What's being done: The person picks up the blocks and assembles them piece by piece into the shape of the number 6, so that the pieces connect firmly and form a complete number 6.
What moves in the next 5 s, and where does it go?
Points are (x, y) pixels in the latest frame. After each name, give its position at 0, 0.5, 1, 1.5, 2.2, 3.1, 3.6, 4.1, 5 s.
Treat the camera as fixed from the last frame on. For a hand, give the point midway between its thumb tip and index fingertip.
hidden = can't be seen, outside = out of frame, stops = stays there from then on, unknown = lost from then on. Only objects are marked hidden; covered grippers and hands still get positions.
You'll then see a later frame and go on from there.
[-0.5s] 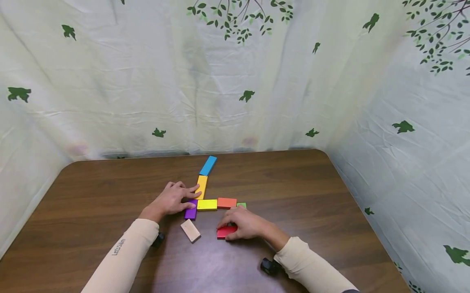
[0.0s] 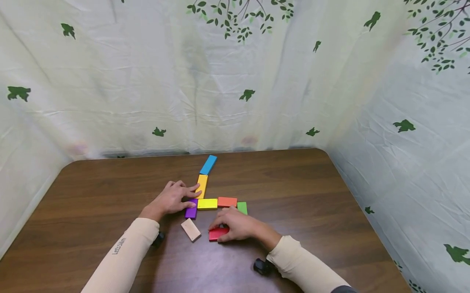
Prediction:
green block: (242, 210) (242, 210) (242, 210) (242, 210) (242, 210) (243, 212) (243, 212) (242, 215) (237, 221)
right hand: (206, 236) (200, 237) (199, 237) (198, 237) (216, 218) (235, 211) (236, 211) (235, 214) (229, 221)

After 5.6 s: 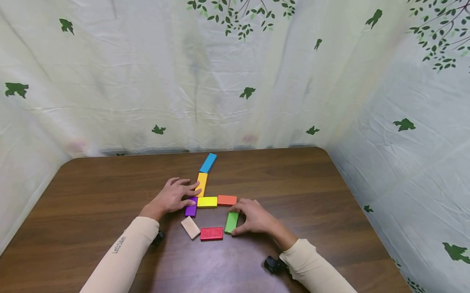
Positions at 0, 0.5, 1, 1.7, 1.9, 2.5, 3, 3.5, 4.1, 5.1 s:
right hand: (223, 222) (222, 223) (221, 223) (221, 222) (222, 216) (219, 201) stops

